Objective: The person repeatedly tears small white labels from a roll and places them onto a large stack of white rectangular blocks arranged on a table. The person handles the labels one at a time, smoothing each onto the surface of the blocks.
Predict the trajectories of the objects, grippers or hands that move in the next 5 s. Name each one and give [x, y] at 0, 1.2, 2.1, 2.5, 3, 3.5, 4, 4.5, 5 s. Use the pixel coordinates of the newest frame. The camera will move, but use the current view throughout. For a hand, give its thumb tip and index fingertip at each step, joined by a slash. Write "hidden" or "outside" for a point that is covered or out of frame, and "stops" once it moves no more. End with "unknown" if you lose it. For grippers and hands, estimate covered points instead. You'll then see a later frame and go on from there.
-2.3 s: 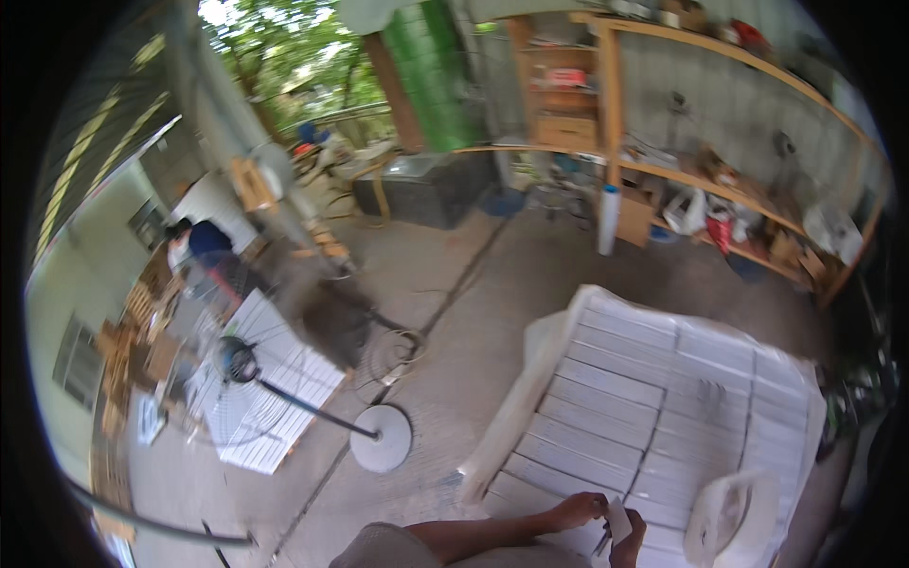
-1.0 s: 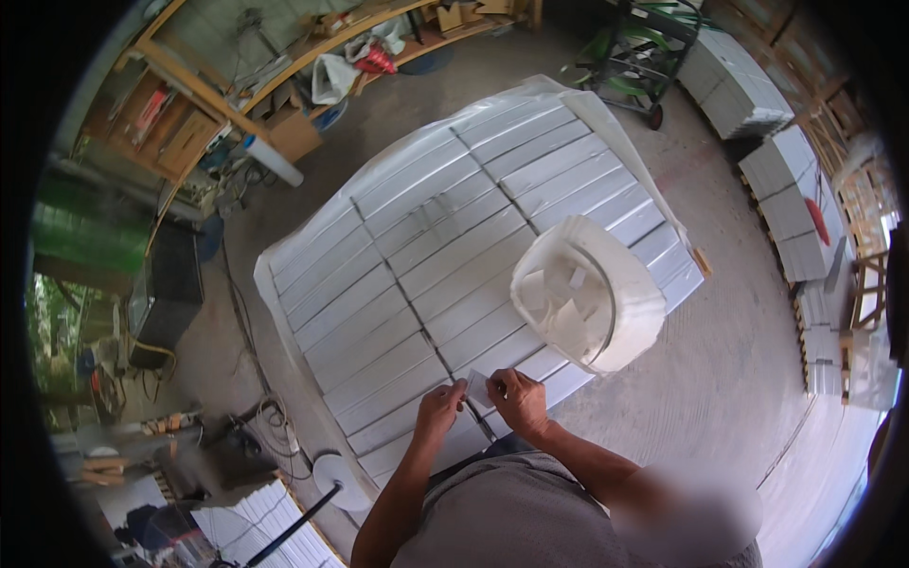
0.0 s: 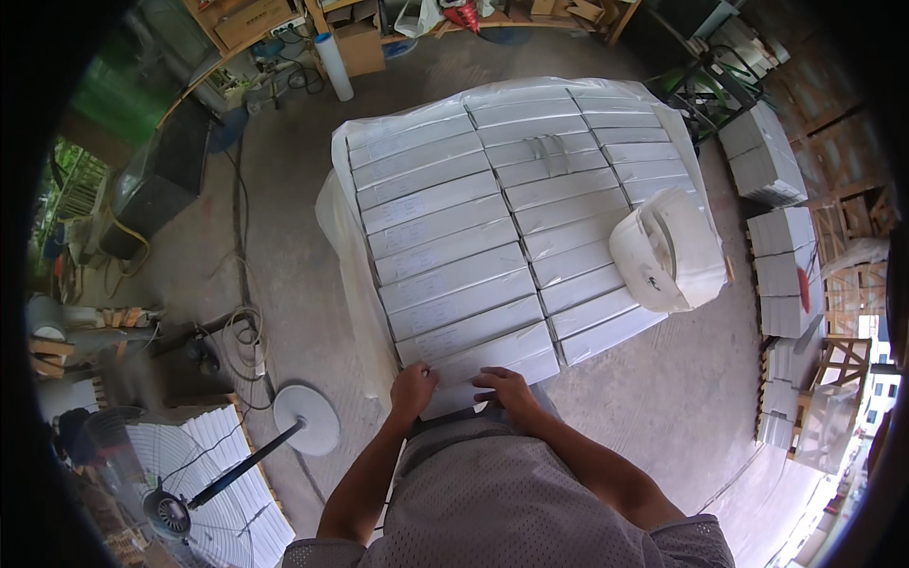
left hand: [437, 373]/[427, 371] [436, 378]/[419, 376] [443, 346]/[468, 364] [460, 343]/[488, 373] [458, 346]/[482, 368] [475, 363]/[479, 370] stops
right hand: [484, 376]/[481, 372] [491, 372]/[493, 367] [474, 380]/[475, 363] [480, 379]/[479, 363] [497, 362]/[494, 359] [495, 366]/[488, 368] [491, 367]/[484, 371] [484, 376]/[486, 373] [488, 374]/[487, 372]

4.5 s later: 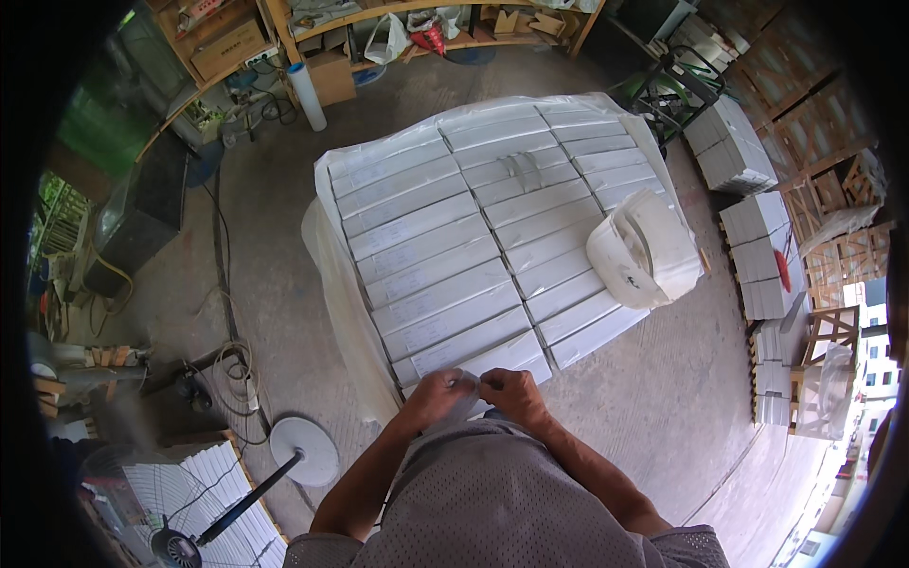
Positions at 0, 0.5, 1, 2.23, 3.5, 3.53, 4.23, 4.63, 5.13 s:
white printed label: [464, 389] [466, 387] [471, 388] [591, 371] [499, 408] [495, 409] [455, 404] stops
left hand: [471, 385]/[470, 386] [468, 379]/[471, 384] [472, 380]/[473, 384] [586, 293]/[582, 296] [487, 420]/[480, 423] [481, 422]/[474, 424] [437, 402]/[429, 401] [438, 405]/[429, 406] [450, 415]/[447, 408]
right hand: [481, 385]/[483, 383] [485, 383]/[484, 382] [485, 382]/[487, 376] [604, 371]/[595, 374] [524, 397]/[523, 398] [519, 400]/[518, 401] [481, 412]/[479, 402] stops

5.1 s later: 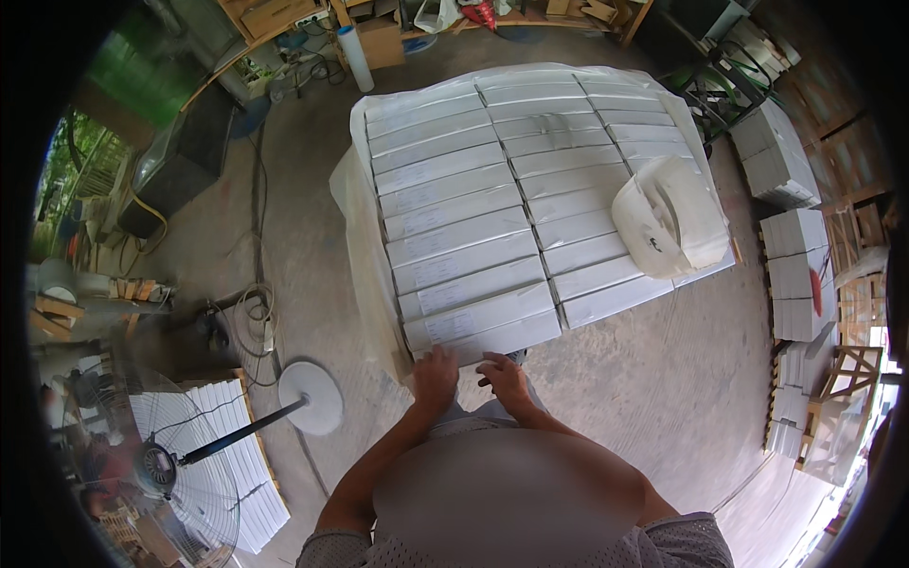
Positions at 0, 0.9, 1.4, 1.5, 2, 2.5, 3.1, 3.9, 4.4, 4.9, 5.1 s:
stack of white labels: hidden hidden [521, 370] [531, 369] [553, 368] [531, 363] [526, 353] [596, 333] stops
white printed label: hidden hidden hidden hidden [562, 351] [552, 334] [562, 325] [615, 306] stops
left hand: [449, 363]/[447, 355] [444, 373]/[436, 354] [526, 324]/[548, 348] [536, 322]/[561, 349] [558, 321]/[584, 350] [543, 309]/[564, 334] [547, 296]/[562, 318] [616, 298]/[616, 301] stops
right hand: [483, 367]/[484, 356] [508, 364]/[507, 349] [538, 355]/[537, 340] [547, 354]/[546, 345] [574, 338]/[566, 343] [577, 323]/[574, 315] [592, 312]/[582, 315] [634, 301]/[628, 295] [637, 299]/[621, 308] [636, 302]/[621, 312] [629, 303]/[619, 309]

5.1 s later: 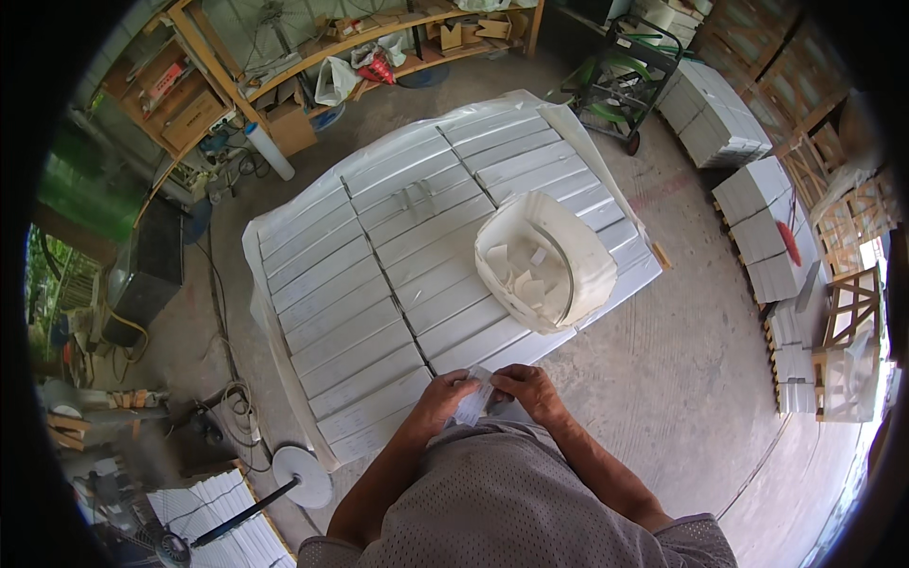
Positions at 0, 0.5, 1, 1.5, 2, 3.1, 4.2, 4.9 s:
white printed label: [479, 386] [479, 385] [481, 385] [486, 382] [488, 378] [593, 345] [499, 370] [483, 379]
left hand: [478, 382]/[483, 386] [481, 389]/[483, 387] [481, 383]/[480, 387] [483, 382]/[485, 386] [484, 377]/[490, 380] [533, 317]/[528, 311] [484, 381]/[479, 389] [468, 381]/[460, 380]
right hand: [497, 377]/[493, 382] [500, 378]/[495, 383] [497, 382]/[496, 381] [502, 380]/[497, 378] [501, 378]/[504, 370] [596, 356]/[588, 359] [515, 367]/[520, 367] [501, 376]/[505, 378]

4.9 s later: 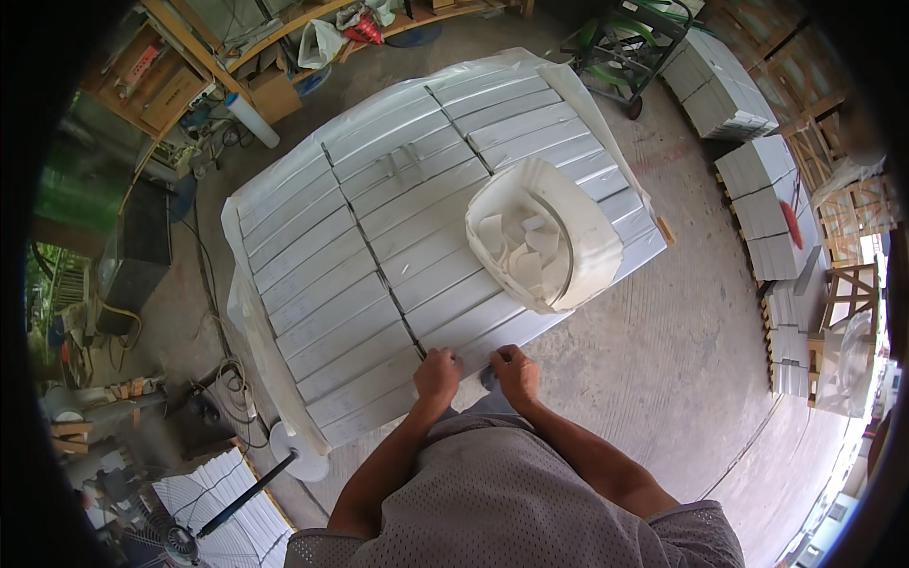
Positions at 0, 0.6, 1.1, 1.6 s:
left hand: [460, 359]/[451, 358] [454, 362]/[444, 359] [428, 356]/[420, 356] [430, 348]/[440, 356]
right hand: [494, 354]/[498, 356] [494, 355]/[502, 355] [477, 352]/[475, 349] [498, 342]/[497, 338]

